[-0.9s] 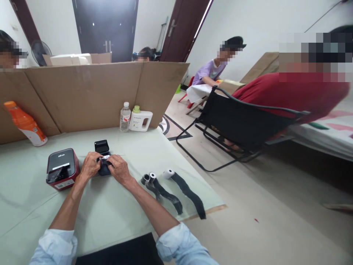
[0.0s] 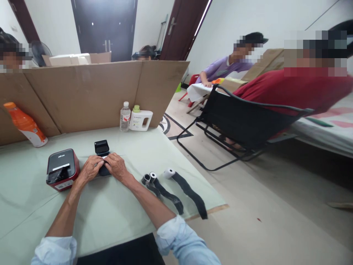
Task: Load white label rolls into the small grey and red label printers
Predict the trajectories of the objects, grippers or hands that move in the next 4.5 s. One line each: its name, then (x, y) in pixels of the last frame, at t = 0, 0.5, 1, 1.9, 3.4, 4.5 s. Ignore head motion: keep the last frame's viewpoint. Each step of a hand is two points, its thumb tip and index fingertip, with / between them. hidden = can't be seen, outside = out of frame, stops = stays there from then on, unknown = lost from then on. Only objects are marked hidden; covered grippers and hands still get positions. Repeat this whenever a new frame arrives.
left hand: (103, 162)/(105, 164) (103, 160)/(105, 163) (102, 161)/(105, 163) (103, 161)/(105, 164) (96, 162)/(101, 156) (104, 175)/(102, 160)
right hand: (105, 162)/(103, 163) (105, 164)/(103, 161) (106, 161)/(104, 163) (103, 161)/(101, 162) (105, 167)/(105, 170) (108, 174)/(106, 161)

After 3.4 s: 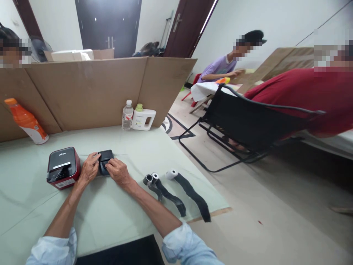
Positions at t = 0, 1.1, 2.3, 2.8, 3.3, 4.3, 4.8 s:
small grey label printer: (105, 162) (106, 162) (107, 160) (130, 145) (135, 150) stops
left hand: (97, 161)/(102, 155) (105, 174)/(103, 159) (105, 171)/(105, 156) (128, 156)/(130, 143) (130, 159)/(131, 147) (97, 169)/(87, 158) (100, 170)/(93, 158)
right hand: (106, 166)/(106, 169) (109, 173)/(107, 160) (108, 171)/(111, 155) (128, 149)/(134, 140) (121, 179)/(114, 170) (127, 209)/(123, 212) (128, 213)/(124, 212)

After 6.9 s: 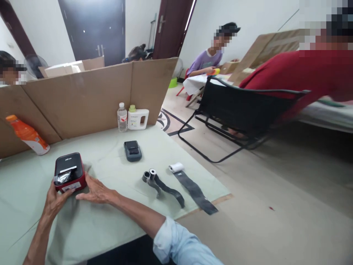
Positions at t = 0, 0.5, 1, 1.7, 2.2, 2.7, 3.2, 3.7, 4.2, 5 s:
red and black label printer: (70, 173) (106, 163) (107, 164) (107, 163) (107, 162) (107, 163) (106, 165) (105, 162) (107, 156) (107, 156)
thin roll with black ribbon tail: hidden hidden hidden hidden hidden hidden (105, 168) (105, 168) (101, 163) (100, 149)
left hand: (75, 185)/(64, 176) (109, 176)/(98, 162) (100, 178)/(95, 164) (100, 178)/(99, 167) (99, 177)/(98, 167) (100, 176)/(99, 168) (99, 177)/(97, 169) (97, 165)/(99, 156) (95, 161)/(99, 155) (104, 155)/(104, 152)
right hand: (75, 199)/(77, 171) (112, 179)/(113, 161) (113, 178)/(116, 159) (113, 178)/(116, 160) (113, 178)/(116, 161) (113, 175)/(116, 159) (113, 176)/(116, 159) (112, 175)/(116, 156) (105, 166)/(103, 166) (103, 137)/(99, 139)

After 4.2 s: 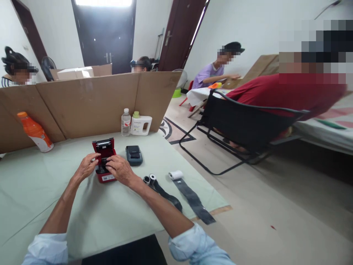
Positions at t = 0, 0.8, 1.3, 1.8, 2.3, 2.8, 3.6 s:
white label roll with wide dark tail: (176, 175) (176, 175) (176, 175) (176, 175) (176, 175) (176, 175) (178, 167)
thin roll with black ribbon tail: (103, 163) (104, 150) (132, 145) (170, 163) (169, 169) (169, 164) (168, 165)
left hand: (97, 161)/(101, 155) (106, 156)/(106, 153) (129, 148)/(129, 145) (166, 164)/(171, 166) (165, 169)/(173, 172) (165, 167)/(173, 168) (166, 167)/(173, 168)
right hand: (107, 166)/(105, 166) (107, 138)/(103, 139) (160, 135)/(157, 139) (202, 197)/(201, 203) (197, 203)/(191, 205) (199, 203)/(193, 207) (177, 169)/(179, 165)

